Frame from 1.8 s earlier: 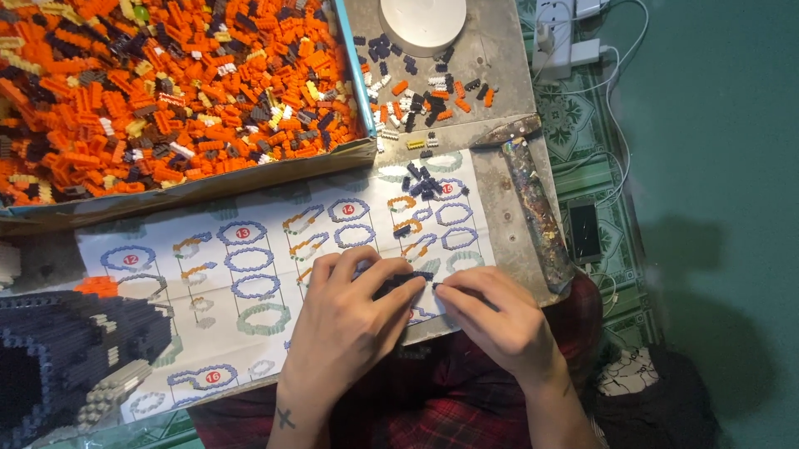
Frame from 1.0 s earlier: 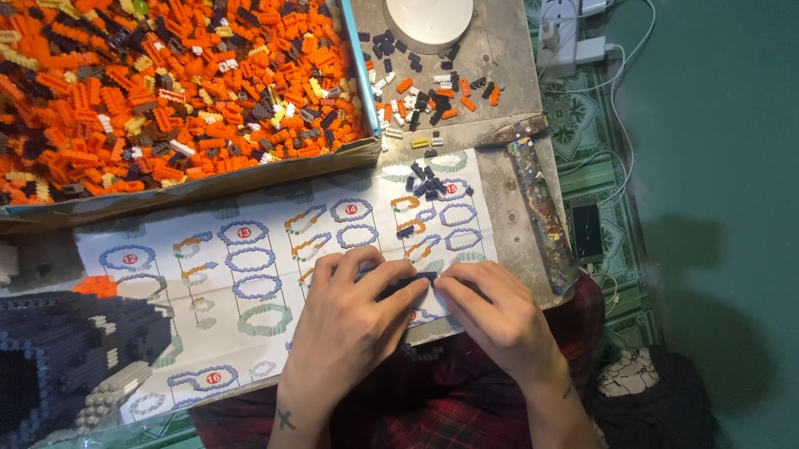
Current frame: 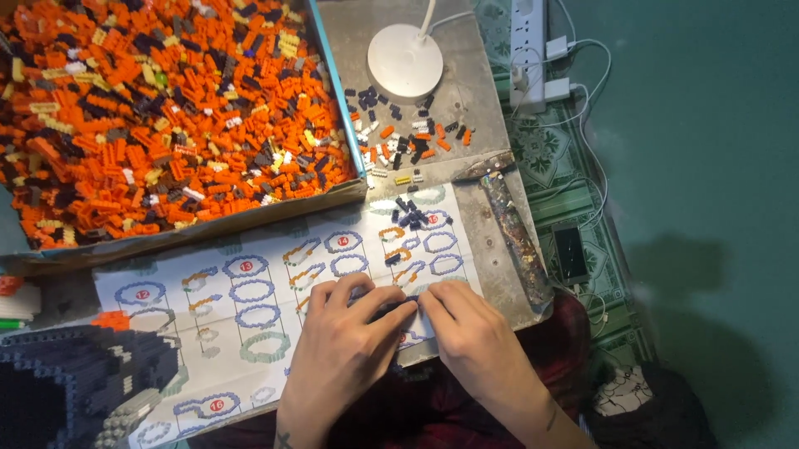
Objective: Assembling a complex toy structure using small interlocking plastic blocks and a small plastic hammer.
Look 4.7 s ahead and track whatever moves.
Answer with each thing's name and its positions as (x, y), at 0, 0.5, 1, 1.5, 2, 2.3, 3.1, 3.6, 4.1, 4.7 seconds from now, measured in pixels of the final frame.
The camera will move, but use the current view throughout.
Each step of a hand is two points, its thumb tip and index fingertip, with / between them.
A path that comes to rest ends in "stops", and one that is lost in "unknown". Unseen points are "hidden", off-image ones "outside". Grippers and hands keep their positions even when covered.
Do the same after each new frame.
right hand: (430, 308)/(421, 297) (446, 250)/(448, 235) (447, 242)/(440, 232) (444, 314)/(445, 305) (439, 313)/(437, 305) (435, 308)/(439, 305) (434, 303)/(440, 304) (436, 307)/(436, 302) (434, 307)/(436, 302) (431, 304)/(440, 309)

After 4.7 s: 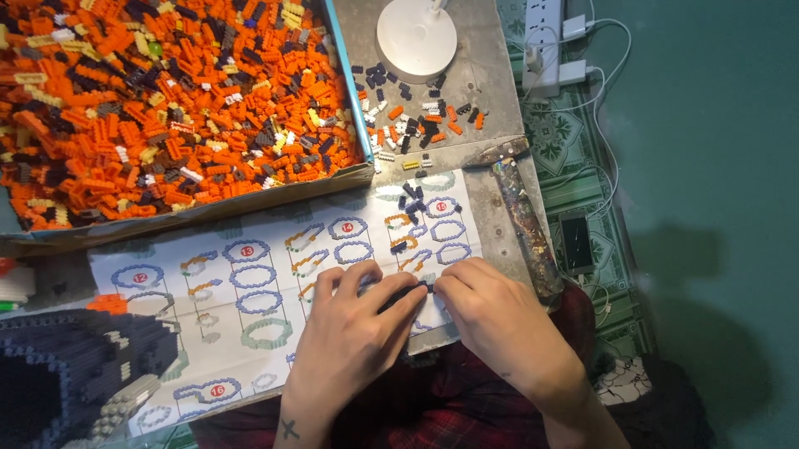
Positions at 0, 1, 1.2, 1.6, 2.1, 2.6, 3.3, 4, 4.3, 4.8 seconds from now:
dark blue block ring: (399, 293) (421, 296) (417, 291) (407, 286) stops
left hand: (417, 305)/(422, 292) (423, 303)/(428, 287) (419, 296)/(420, 287) (405, 303)/(412, 281) (427, 292)/(424, 282) (425, 299)/(424, 287) stops
right hand: (437, 296)/(446, 300) (458, 257)/(449, 243) (430, 219)/(432, 205) (443, 265)/(442, 252) (458, 296)/(459, 285) (451, 302)/(454, 293) (443, 302)/(446, 292) (441, 294)/(444, 288) (445, 293)/(445, 287) (446, 308)/(441, 288)

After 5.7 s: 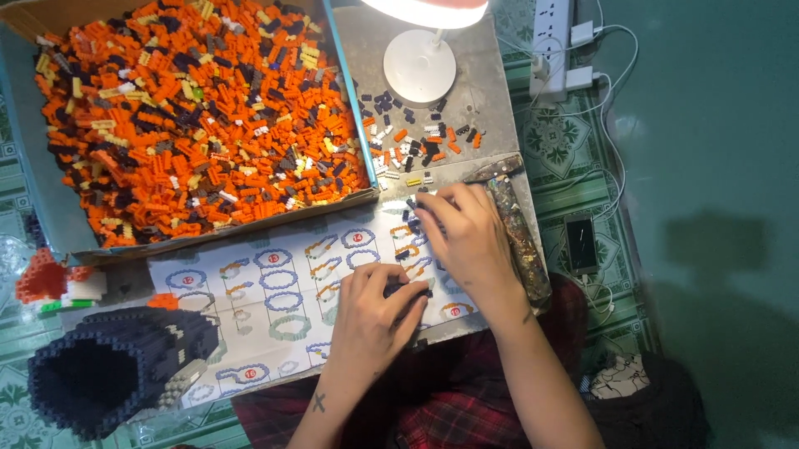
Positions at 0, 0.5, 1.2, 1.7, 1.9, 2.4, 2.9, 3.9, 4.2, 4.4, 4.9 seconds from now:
dark blue block ring: (404, 291) (396, 308) (413, 305) (407, 303) (407, 302) (407, 303) (405, 303) (406, 306) (411, 305) (411, 312) (405, 312)
small dark blue block: (412, 202) (435, 239) (470, 295) (440, 291) (440, 290) hidden hidden hidden hidden hidden hidden
left hand: (423, 299)/(422, 284) (410, 304)/(408, 281) (433, 302)/(437, 290) (431, 299)/(437, 290) (431, 298)/(437, 289) (430, 298)/(435, 290) (429, 297)/(434, 290) (431, 298)/(434, 295) (428, 296)/(427, 285) (408, 290)/(396, 278) (384, 300)/(382, 293)
right hand: (419, 214)/(421, 194) (488, 259)/(493, 241) (469, 299)/(472, 289) (440, 301)/(443, 291) (439, 301)/(442, 291) (438, 298)/(439, 291) (440, 300)/(438, 291) (440, 305)/(439, 293) (447, 283)/(442, 272) (423, 261)/(415, 246) (517, 251)/(527, 209)

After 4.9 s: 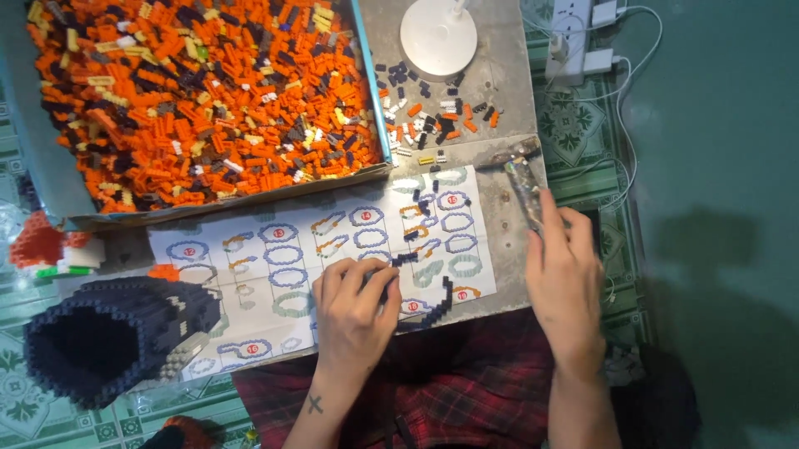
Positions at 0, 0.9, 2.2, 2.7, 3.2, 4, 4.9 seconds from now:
dark blue block ring: (415, 293) (410, 291) stops
small hammer with speckled handle: (529, 200) (506, 221) (510, 232) stops
left hand: (393, 280)/(391, 272) (392, 279)/(387, 262) (394, 270)/(392, 265) (393, 272)/(391, 264) (395, 273)/(391, 260) (394, 273)/(396, 258) (395, 272)/(397, 257)
right hand: (532, 236)/(545, 193) (504, 263)/(502, 226) (403, 265)/(404, 259) (415, 241)/(410, 227) (435, 259)/(428, 250) (422, 262)/(422, 250) (424, 260)/(420, 251)

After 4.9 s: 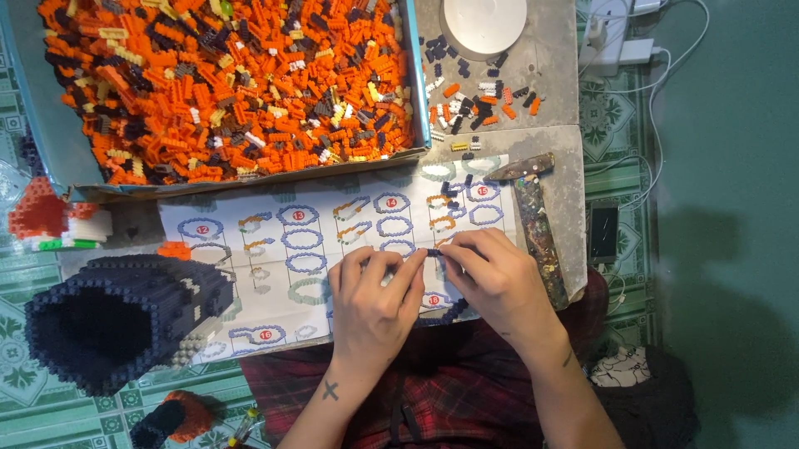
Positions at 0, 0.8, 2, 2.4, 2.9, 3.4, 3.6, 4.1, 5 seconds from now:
dark blue block ring: (427, 286) (428, 279) (431, 278) (428, 277) (427, 258) (423, 258) (424, 258) (423, 258) (421, 251)
left hand: (417, 267)/(421, 252) (411, 268)/(417, 249) (412, 274)/(414, 255) (411, 274)/(415, 260) (388, 273)/(401, 259) (395, 282)/(403, 277) (381, 283)/(398, 282) (403, 302)/(402, 290) (418, 296)/(411, 280)
right hand: (448, 255)/(445, 246) (440, 276)/(439, 256) (439, 319)/(460, 283) (451, 307)/(450, 284) (442, 298)/(446, 282) (458, 252)/(464, 235) (455, 212)/(456, 202) (444, 324)/(443, 319) (435, 292)/(436, 285)

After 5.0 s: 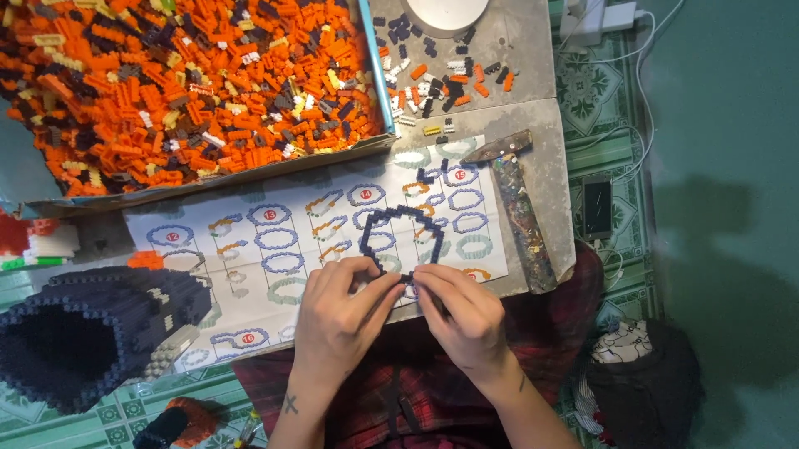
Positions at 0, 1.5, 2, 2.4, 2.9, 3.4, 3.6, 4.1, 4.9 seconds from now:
small dark blue block: hidden hidden (433, 191) (465, 277) (451, 274) (417, 279) (416, 278) hidden hidden
right hand: (418, 282)/(418, 275) (474, 245)/(467, 228) (438, 193)/(438, 184) (468, 287)/(472, 277) (455, 282)/(456, 274) (423, 285)/(423, 281) (421, 282)/(421, 279) (468, 239)/(467, 235) (519, 151)/(505, 140)

